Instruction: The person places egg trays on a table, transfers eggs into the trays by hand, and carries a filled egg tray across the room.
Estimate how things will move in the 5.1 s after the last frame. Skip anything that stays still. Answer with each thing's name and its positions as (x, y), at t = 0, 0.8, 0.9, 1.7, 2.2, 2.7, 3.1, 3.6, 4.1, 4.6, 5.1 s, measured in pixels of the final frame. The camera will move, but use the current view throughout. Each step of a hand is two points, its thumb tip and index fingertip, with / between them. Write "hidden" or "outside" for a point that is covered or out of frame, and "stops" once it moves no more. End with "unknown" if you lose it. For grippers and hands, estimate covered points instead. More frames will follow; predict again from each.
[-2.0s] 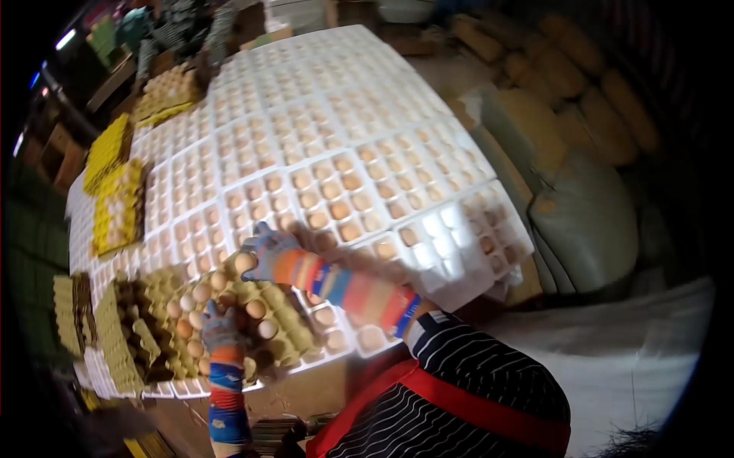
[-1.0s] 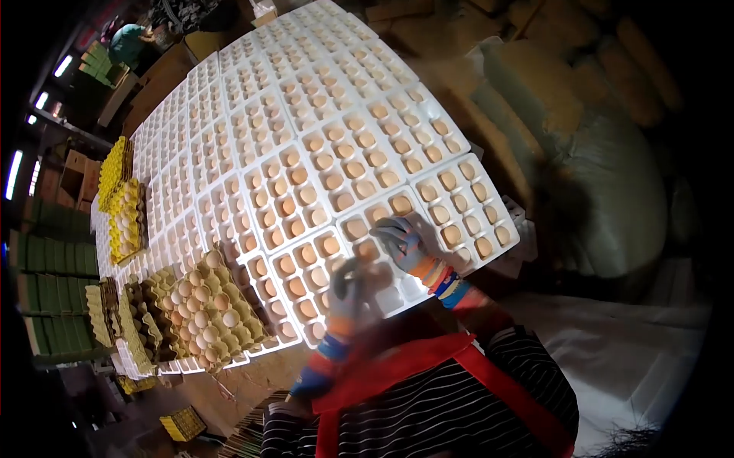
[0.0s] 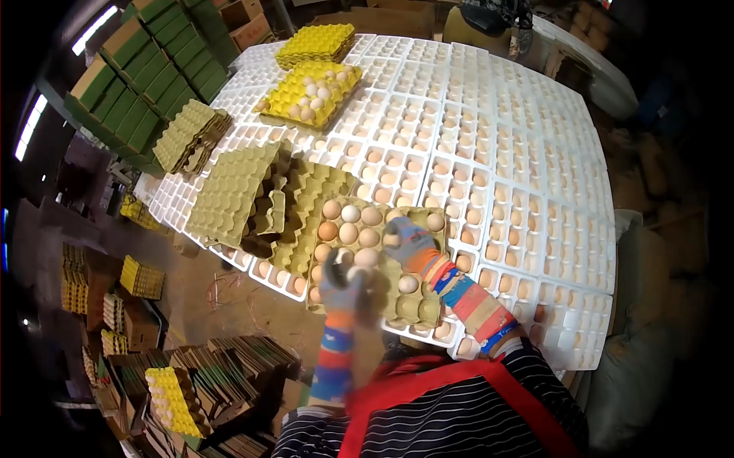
pale egg: (366, 259) (351, 241) (379, 255) (560, 337) hidden hidden hidden hidden hidden hidden hidden
tan egg: (392, 238) (450, 204) hidden hidden hidden hidden hidden hidden hidden hidden hidden
left hand: (352, 270)/(341, 255) (358, 258)/(357, 223) (367, 256)/(375, 229) (553, 347)/(565, 329) (551, 366)/(562, 347) (537, 379)/(552, 367) (340, 281)/(322, 267) (354, 281)/(338, 268) (394, 337)/(401, 315) (305, 282)/(297, 265) (336, 312)/(336, 284)
right hand: (386, 248)/(389, 228) (447, 212)/(440, 194) (438, 223)/(435, 207) (577, 321)/(580, 315) (583, 358)/(588, 352) (552, 364)/(562, 351) (540, 345)/(549, 335) (531, 329)/(541, 320) (505, 357)/(516, 351) (406, 294)/(406, 278) (412, 272)/(406, 260)

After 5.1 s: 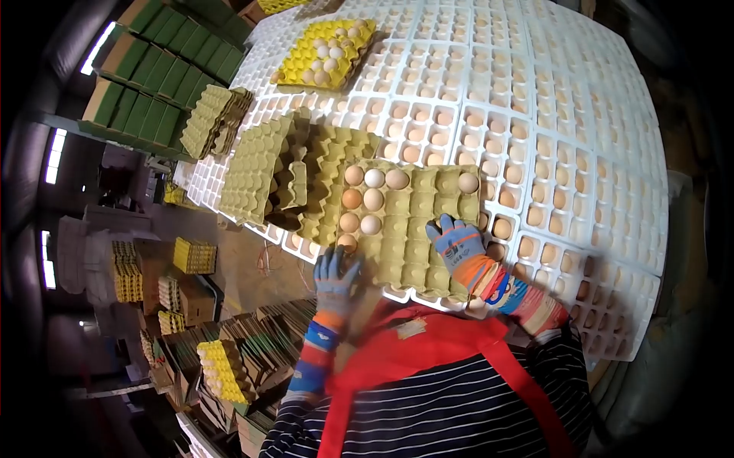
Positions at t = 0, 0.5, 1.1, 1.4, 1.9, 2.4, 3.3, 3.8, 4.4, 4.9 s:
olive pulp tray with eggs: (411, 229) (411, 229) (411, 229) (411, 229) (411, 229) (411, 229) (410, 227) (409, 216) (223, 360) (214, 362)
tan egg: (346, 244) (333, 245) (338, 230) (340, 223) (270, 173) (305, 64) hidden hidden hidden hidden
left hand: (362, 284)/(359, 256) (341, 256)/(325, 236) (354, 225)/(340, 217) (341, 227)/(336, 213) (268, 183)/(268, 156) (297, 75)/(294, 67) (347, 235)/(339, 214) (337, 235)/(321, 213) (227, 394)/(225, 394) (206, 370)/(202, 367)
right hand: (442, 241)/(435, 228) (413, 198)/(408, 170) (388, 188)/(384, 160) (358, 185)/(359, 166) (303, 61)/(306, 50) (307, 44)/(304, 40) (483, 228)/(480, 231) (441, 183)/(441, 180) (202, 332)/(201, 329) (197, 302)/(190, 290)

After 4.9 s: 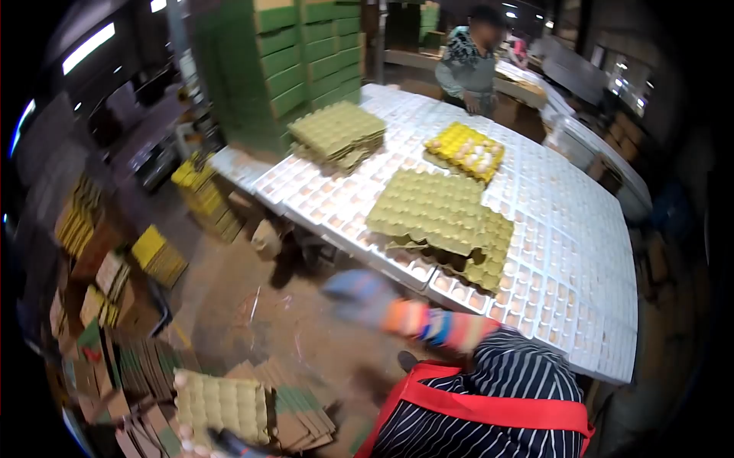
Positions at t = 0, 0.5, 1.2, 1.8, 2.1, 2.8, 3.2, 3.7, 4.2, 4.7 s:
olive pulp tray with eggs: (224, 412) hidden hidden hidden (212, 426) stops
yellow tray with eggs: (466, 150) (466, 150) (466, 154) (469, 135) (459, 120) (280, 249) (229, 345) (181, 267) (187, 256) (158, 258)
left hand: (225, 423)/(214, 416) (383, 213)/(371, 214) (433, 137)/(429, 140) (446, 117)/(451, 118) (426, 111)/(427, 102) (251, 303)/(254, 278) (232, 403)/(224, 382) (182, 313)/(182, 297) (185, 305)/(185, 302) (142, 283)/(149, 280)
right hand: (341, 312)/(332, 292) (482, 209)/(486, 212) (491, 160)/(487, 167) (497, 153)/(491, 152) (447, 179)/(442, 178) (309, 223)/(298, 217) (236, 268)/(227, 276) (184, 223)/(185, 230) (190, 218)/(189, 224) (171, 238)/(168, 242)

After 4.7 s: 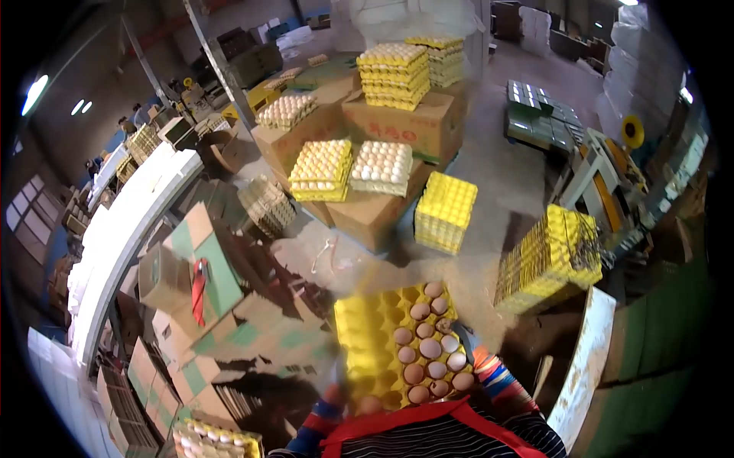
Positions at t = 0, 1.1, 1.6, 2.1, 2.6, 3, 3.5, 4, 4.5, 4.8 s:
yellow tray with eggs: (401, 347) (294, 163) (234, 182) (198, 197) (195, 243) (206, 284) (212, 292) (201, 287) (191, 282) (156, 266)
left hand: (343, 353)/(359, 346) (266, 174)/(268, 173) (223, 205)/(225, 209) (195, 203)/(195, 209) (181, 263)/(186, 263) (189, 300)/(194, 303) (196, 309)/(197, 309) (204, 307)/(206, 314) (196, 286)/(202, 295) (159, 260)/(159, 274)
right hand: (449, 335)/(443, 326) (319, 145)/(318, 152) (238, 158)/(237, 164) (202, 179)/(204, 188) (203, 225)/(204, 229) (212, 269)/(218, 272) (220, 280)/(223, 281) (204, 263)/(204, 261) (187, 265)/(190, 268) (152, 253)/(156, 256)

